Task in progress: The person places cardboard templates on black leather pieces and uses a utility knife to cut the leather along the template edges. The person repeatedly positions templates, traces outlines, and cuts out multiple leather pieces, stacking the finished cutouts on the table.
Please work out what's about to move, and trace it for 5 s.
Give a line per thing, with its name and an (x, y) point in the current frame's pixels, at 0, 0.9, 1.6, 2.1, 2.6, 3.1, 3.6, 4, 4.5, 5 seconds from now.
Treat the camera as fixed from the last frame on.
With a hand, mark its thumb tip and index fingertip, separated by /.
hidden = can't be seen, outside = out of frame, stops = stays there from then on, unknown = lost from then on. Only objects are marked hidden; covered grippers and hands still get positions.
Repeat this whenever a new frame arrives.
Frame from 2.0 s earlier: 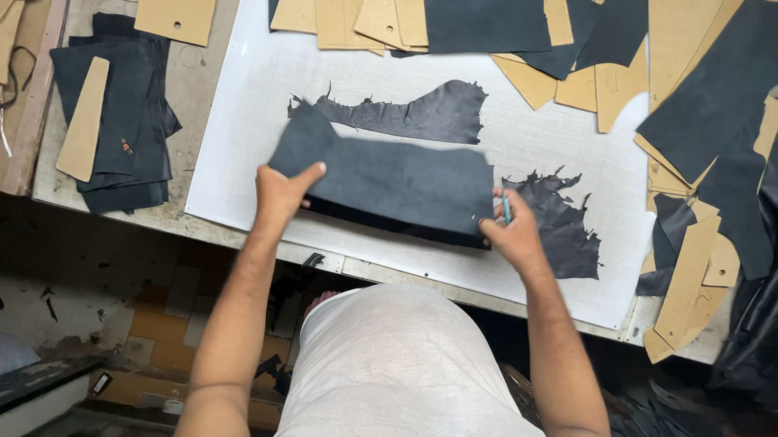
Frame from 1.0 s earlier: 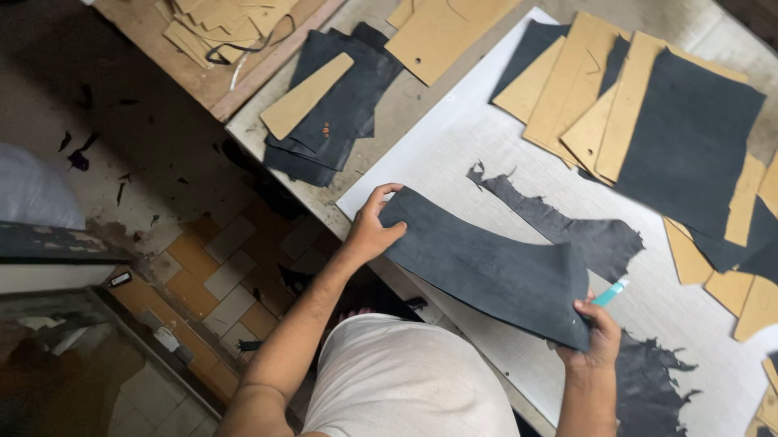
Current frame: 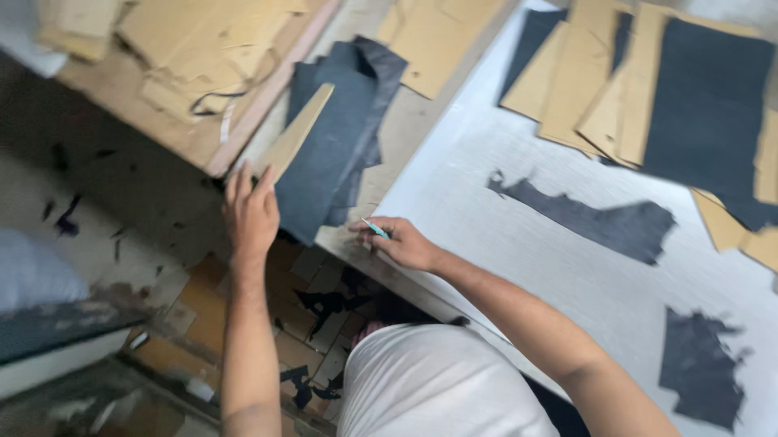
long ragged black leather scrap: (596, 225) (571, 252) (536, 236) stops
short ragged black leather scrap: (701, 367) (701, 367) (702, 373) (626, 342) (634, 345) (630, 338) stops
teal utility knife: (377, 229) (626, 301) (724, 421) (664, 372) (744, 433) outside outside outside outside (688, 382)
narrow cardboard template with hole: outside outside outside outside outside outside (772, 413) stops
curved cardboard template: hidden hidden hidden hidden hidden hidden outside outside outside (617, 348)
left hand: (270, 187)/(266, 161) (465, 209)/(454, 212) (684, 338)/(681, 311) (576, 318)/(579, 308) (612, 397)/(628, 339) (636, 434)/(666, 389) (640, 431)/(671, 394) (608, 400)/(637, 363) (555, 339)/(566, 316) (566, 338)/(579, 334)
right hand: (364, 237)/(351, 228) (607, 293)/(614, 301) (700, 402)/(705, 418) (649, 365)/(652, 373) (736, 415)/(751, 413) outside outside outside outside (667, 374)/(675, 362)

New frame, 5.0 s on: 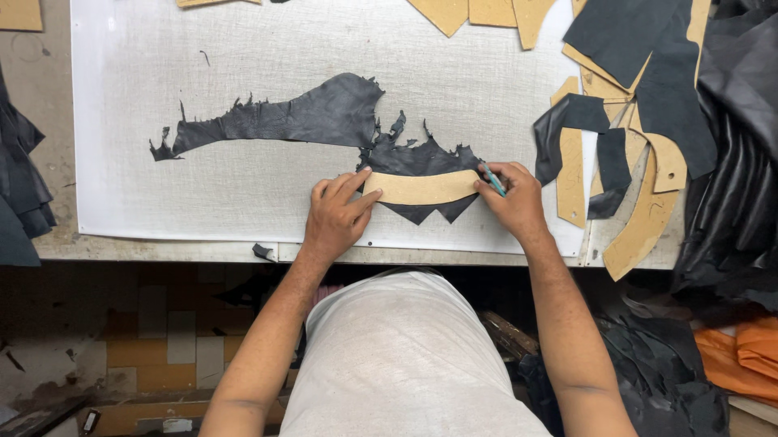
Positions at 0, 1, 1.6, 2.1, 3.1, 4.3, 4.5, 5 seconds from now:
teal utility knife: (495, 182) (494, 202) (453, 142) (413, 84) (481, 177) (432, 216) (424, 222) (535, 187)
left hand: (371, 206)/(379, 195) (357, 198)/(376, 185) (427, 234)/(416, 202) (432, 238)/(422, 198) (439, 240)/(417, 204) (420, 184)/(442, 188) (420, 187)/(436, 188) (439, 194)/(415, 188)
right hand: (475, 186)/(480, 170) (484, 200)/(475, 187) (376, 181)/(368, 174) (390, 146)/(373, 144) (482, 184)/(477, 173) (371, 211)/(370, 201) (372, 208)/(364, 195) (501, 198)/(492, 193)

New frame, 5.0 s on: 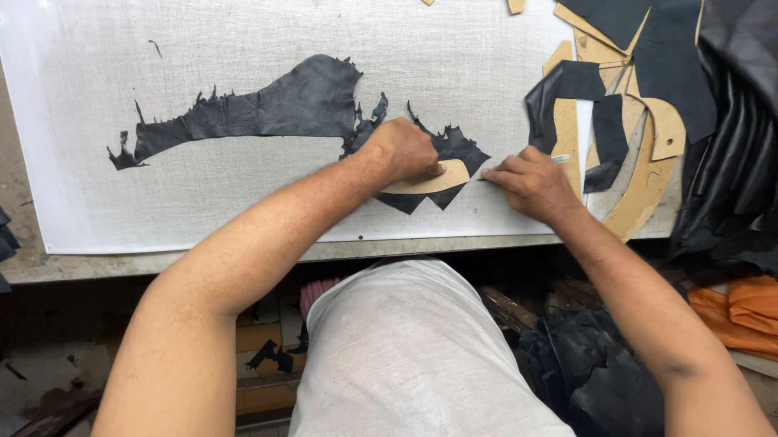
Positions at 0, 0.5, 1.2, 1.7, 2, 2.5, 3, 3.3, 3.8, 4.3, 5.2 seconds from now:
long ragged black leather scrap: (255, 114) (255, 114) (255, 114) (255, 114) (255, 114) (255, 114) (255, 114) (255, 114) (255, 114) (275, 108) (278, 134)
short ragged black leather scrap: (438, 152) (496, 144) (506, 214) stops
teal utility knife: (535, 163) (591, 174) (629, 193) (454, 209) (445, 180) (389, 188) (356, 196) (369, 192) (458, 254) (361, 118) (537, 152)
curved cardboard template: (419, 181) (338, 215) (217, 80) (217, 80) (217, 80) (217, 80) (217, 80) (227, 75) outside hidden hidden
curved matte black leather strip: (609, 142) (609, 142) (617, 150) (376, 193) (373, 167) (134, 126) outside outside stops
curved glossy black leather cutout: hidden (401, 180) (383, 163) (363, 162) (370, 161) (127, 133) outside outside hidden hidden hidden
left hand: (434, 177)/(408, 172) (355, 234)/(363, 211) (340, 164)/(324, 161) (350, 206)/(343, 195) (340, 167)/(309, 155) (129, 129)/(71, 85) outside (218, 122)/(198, 74) outside (215, 135)/(194, 139) (400, 213)/(384, 144)
right hand: (499, 176)/(489, 171) (554, 168)/(558, 165) (625, 162)/(631, 147) (428, 190)/(416, 179) (420, 175)/(428, 152) (364, 189)/(362, 175) (328, 198)/(328, 185) (359, 190)/(359, 176) (442, 239)/(446, 230) (345, 122)/(360, 125) (527, 138)/(535, 129)

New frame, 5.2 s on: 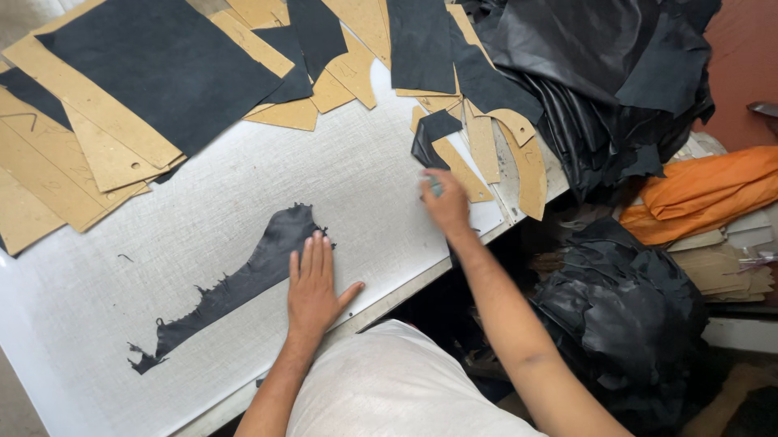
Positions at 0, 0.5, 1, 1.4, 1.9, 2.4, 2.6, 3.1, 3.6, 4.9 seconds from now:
teal utility knife: (435, 187) (510, 173) (493, 172) (540, 160) (255, 284) (306, 276) (305, 276) hidden hidden (357, 263)
rectangular cardboard template: (483, 143) (483, 143) (478, 144) (496, 140) (263, 284) (267, 275) stops
left hand: (364, 284)/(324, 240) (291, 309)/(244, 279) (265, 321)/(220, 299) (265, 320)/(219, 300) (242, 325)/(215, 299) (242, 314)/(230, 295) (243, 314)/(233, 295) (320, 301)/(289, 278) (324, 300)/(294, 276) (312, 271)/(301, 236)
right hand: (422, 182)/(424, 173) (495, 156)/(496, 157) (475, 154)/(487, 154) (521, 149)/(523, 147) (299, 257)/(294, 246) (333, 257)/(331, 250) (335, 254)/(334, 247) (231, 294)/(225, 290) (223, 267)/(206, 271) (376, 255)/(378, 242)

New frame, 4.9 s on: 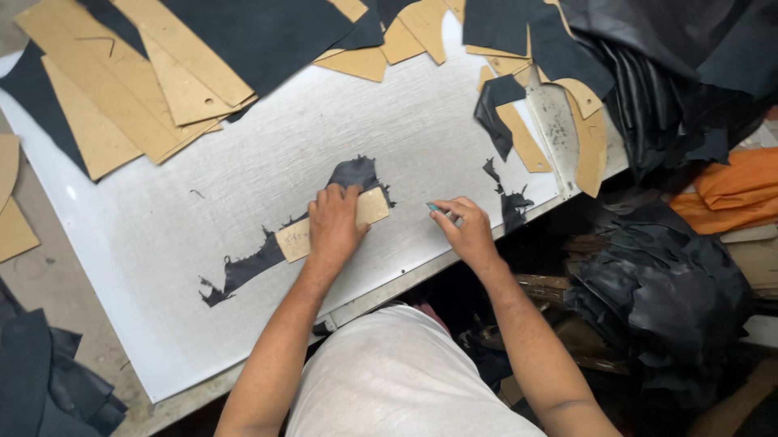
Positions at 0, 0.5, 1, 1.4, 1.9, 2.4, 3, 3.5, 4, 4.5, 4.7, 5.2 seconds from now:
long ragged black leather scrap: (310, 218) (310, 218) (310, 218) (310, 218) (310, 218) (310, 218) (215, 236) hidden hidden hidden hidden hidden
teal utility knife: (441, 212) (527, 137) (508, 160) (545, 140) (531, 165) (547, 90) (568, 106) stops
bent glossy black leather strip: (494, 107) (502, 104) (509, 113) (534, 115) (575, 85) stops
rectangular cardboard template: (333, 225) (364, 235) (392, 225) (411, 219) (500, 167) (537, 92) (556, 106) stops
rectangular black leather cutout: hidden (331, 242) (393, 183) (403, 171) (489, 121) hidden hidden hidden hidden hidden hidden hidden
small jagged black leather offcut: hidden (236, 269) (236, 269) (236, 269) (236, 269) (236, 269) (246, 255) hidden hidden hidden hidden hidden
large irregular black leather piece: hidden hidden hidden hidden hidden hidden hidden hidden (689, 310) (708, 310) (719, 328) outside
left hand: (366, 226)/(358, 189) (376, 241)/(372, 224) (390, 206)/(389, 195) (407, 200)/(403, 186) (500, 148)/(487, 130) (426, 185)/(417, 149) (223, 264)/(200, 262) (382, 299)/(382, 288) (313, 366)/(316, 332) (374, 342)/(378, 329) (358, 348)/(361, 333) (400, 327)/(406, 312)
right hand: (432, 214)/(434, 202) (508, 139)/(521, 137) (499, 154)/(521, 130) (527, 150)/(547, 121) (510, 170)/(509, 146) (533, 98)/(557, 72) (456, 158)/(477, 120) (329, 269)/(326, 216) (537, 325)/(544, 315) (654, 327)/(672, 317) (739, 360)/(731, 342) outside

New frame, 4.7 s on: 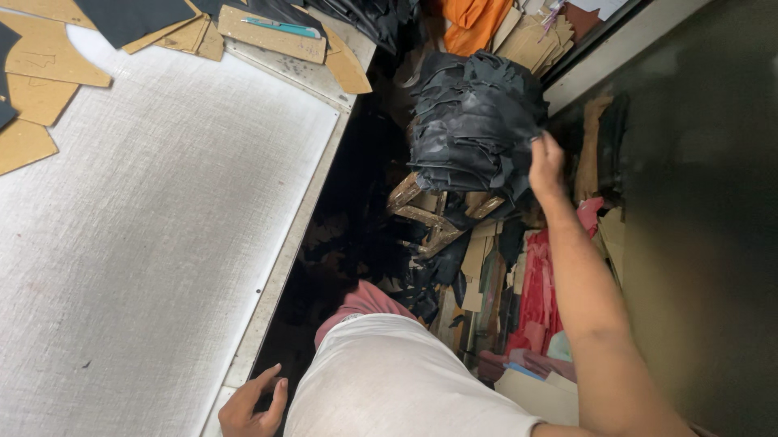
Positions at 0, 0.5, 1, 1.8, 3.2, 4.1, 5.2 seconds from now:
large irregular black leather piece: (504, 121) (600, 75) (121, 261) (178, 318) (105, 275) (82, 312) (131, 303)
left hand: (285, 381)/(277, 368) (293, 337)/(287, 321) (109, 346)/(85, 346) (232, 376)/(215, 367) (57, 377)/outside (221, 436)/outside (250, 386)/(268, 400)
right hand: (535, 131)/(525, 123) (663, 69)/(649, 38) (227, 365)/(185, 361) (196, 255)/(214, 243) (179, 186)/(168, 165) (204, 248)/(191, 215) (218, 221)/(199, 199)

